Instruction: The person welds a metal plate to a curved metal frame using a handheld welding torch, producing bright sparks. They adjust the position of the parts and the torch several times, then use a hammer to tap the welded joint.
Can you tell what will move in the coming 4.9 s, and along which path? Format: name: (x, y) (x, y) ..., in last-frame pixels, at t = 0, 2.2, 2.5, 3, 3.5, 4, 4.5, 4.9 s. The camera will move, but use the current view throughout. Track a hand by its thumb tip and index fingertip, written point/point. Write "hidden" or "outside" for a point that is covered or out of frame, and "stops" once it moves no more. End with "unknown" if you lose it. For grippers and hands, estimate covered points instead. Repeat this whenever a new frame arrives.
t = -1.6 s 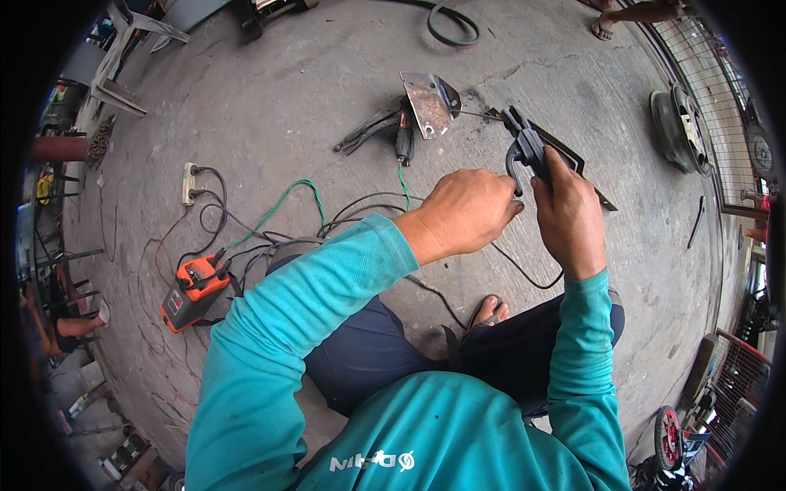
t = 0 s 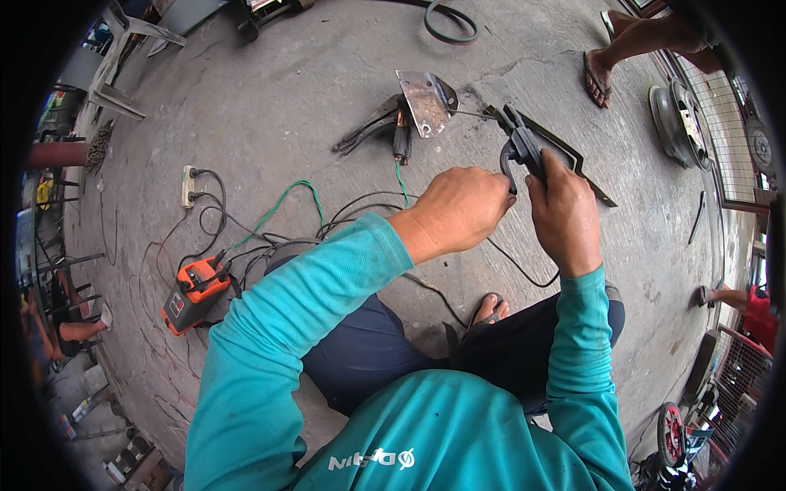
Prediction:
black welding electrode holder: (526, 145) (525, 146) (529, 142) (459, 171) (531, 143) (527, 143) stops
left hand: (512, 200)/(489, 199) (512, 202)/(491, 201) (512, 198)/(492, 196) (468, 325)/(452, 313) (518, 204)/(493, 196) stops
right hand: (532, 180)/(544, 165) (535, 181)/(544, 165) (536, 176)/(547, 164) (486, 208)/(488, 169) (541, 183)/(551, 154) (538, 182)/(547, 155) stops

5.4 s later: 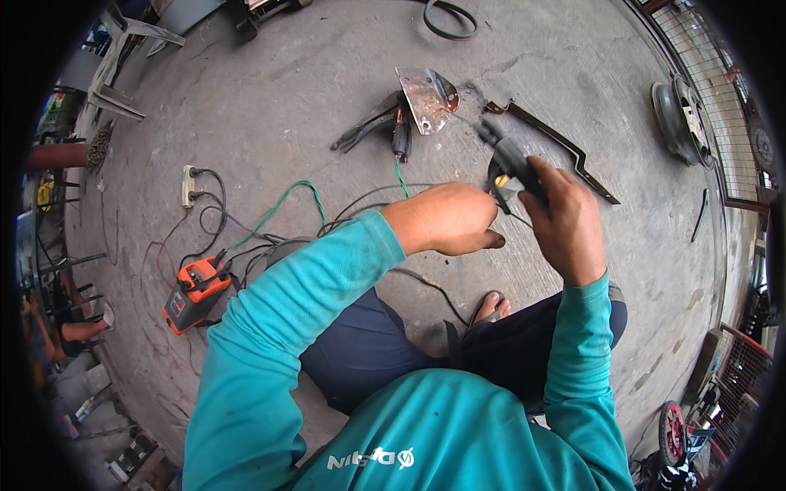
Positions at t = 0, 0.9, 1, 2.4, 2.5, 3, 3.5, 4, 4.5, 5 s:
black welding electrode holder: (510, 158) (531, 143) (525, 144) (522, 144) (521, 142) (522, 137) (520, 138) (516, 137) (510, 138) (506, 138)
left hand: (495, 240)/(469, 226) (517, 202)/(493, 196) (513, 202)/(489, 197) (508, 198)/(486, 194) (507, 196)/(485, 191) (504, 190)/(486, 187) (511, 190)/(486, 186) (500, 190)/(483, 188) (502, 192)/(479, 192) (496, 196)/(476, 194)
right hand: (533, 190)/(542, 158) (541, 181)/(550, 150) (537, 181)/(546, 152) (533, 178)/(540, 161) (532, 174)/(540, 161) (533, 168)/(542, 158) (534, 170)/(539, 153) (530, 171)/(537, 157) (527, 175)/(533, 146) (522, 179)/(527, 145)

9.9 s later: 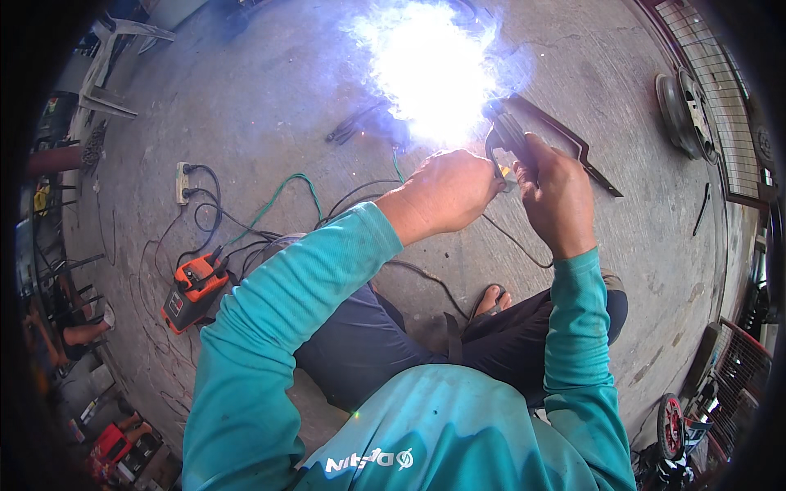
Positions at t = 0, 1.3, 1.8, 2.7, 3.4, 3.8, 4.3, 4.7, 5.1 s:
left hand: (503, 185)/(488, 180) (497, 187)/(476, 187) (497, 187)/(480, 185) (492, 188)/(481, 182) (501, 189)/(473, 187) (488, 184)/(486, 181) (487, 185)/(481, 183) (488, 186)/(479, 184) (491, 188)/(471, 182)

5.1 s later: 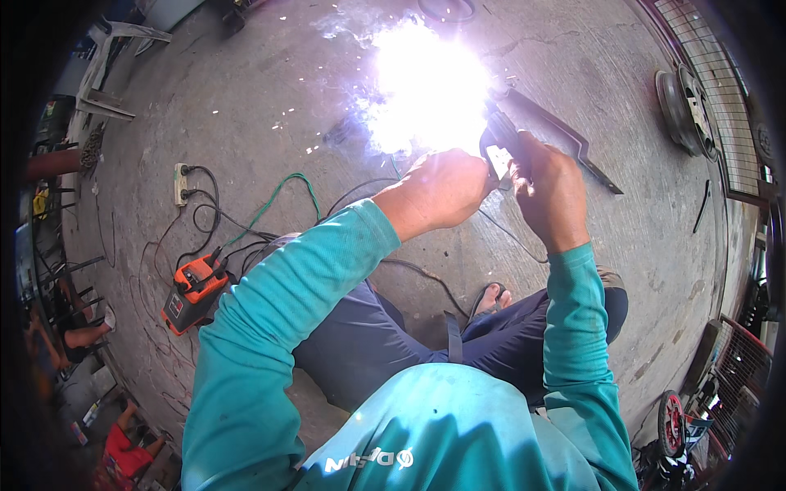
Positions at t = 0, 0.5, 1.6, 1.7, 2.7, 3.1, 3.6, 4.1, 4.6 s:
black welding electrode holder: (502, 130) (517, 131) (513, 135) (512, 134) (593, 117) (563, 116) (73, 181) (209, 222) (225, 162)
left hand: (490, 187)/(470, 181) (500, 189)/(475, 183) (498, 193)/(474, 186) (499, 196)/(476, 186) (492, 218)/(490, 184) (559, 197)/(553, 164) (95, 195)/(110, 181) (218, 238)/(227, 232) (240, 174)/(222, 173)
right hand: (519, 167)/(522, 136) (523, 162)/(531, 139) (521, 169)/(529, 151) (521, 171)/(529, 152) (579, 139)/(581, 129) (577, 135)/(553, 119) (652, 185)/(631, 138) (615, 229)/(628, 184) (576, 273)/(590, 217)

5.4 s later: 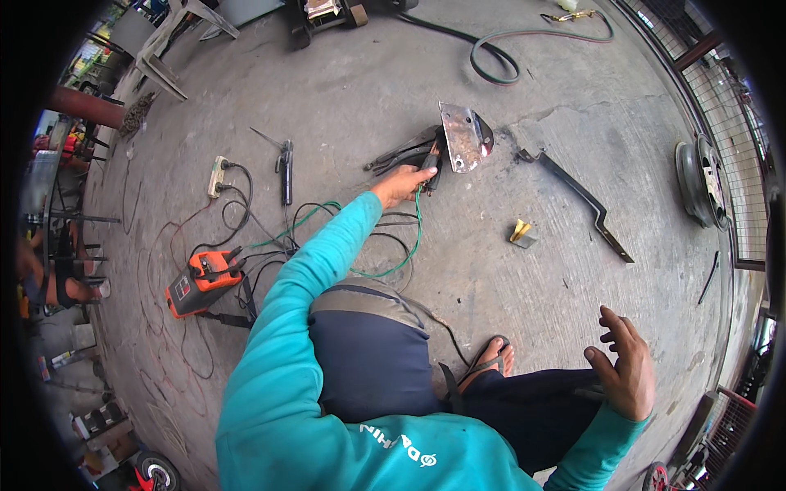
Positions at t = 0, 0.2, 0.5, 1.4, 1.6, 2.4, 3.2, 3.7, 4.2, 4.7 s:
ground clamp with green cable: (430, 164) (436, 166) (414, 197) (360, 170) stops
metal plate bracket with locking pliers: (464, 136) (464, 136) (464, 136) (464, 136) (464, 136) (469, 139) (491, 145) (527, 167) (532, 145) (506, 127)
bent dark metal bar: (583, 194) (583, 194) (583, 194) (583, 194) (583, 194) (583, 194) (583, 194) (587, 203) (601, 276) (595, 298)
left hand: (431, 168)/(428, 178) (433, 164)/(436, 176) (409, 193)/(397, 196) (181, 297)/(187, 300) (176, 296)/(185, 300) (396, 159)/(394, 142) (410, 151)/(405, 138) (455, 188)/(431, 175) (505, 93)/(487, 74) (493, 53)/(467, 46)
right hand: (592, 359)/(609, 312) (600, 368)/(619, 324) (605, 359)/(619, 312) (526, 274)/(530, 245) (528, 268)/(536, 240) (513, 327)/(525, 296) (571, 258)/(583, 249) (575, 189)/(585, 193) (609, 257)/(613, 256) (582, 301)/(588, 303)

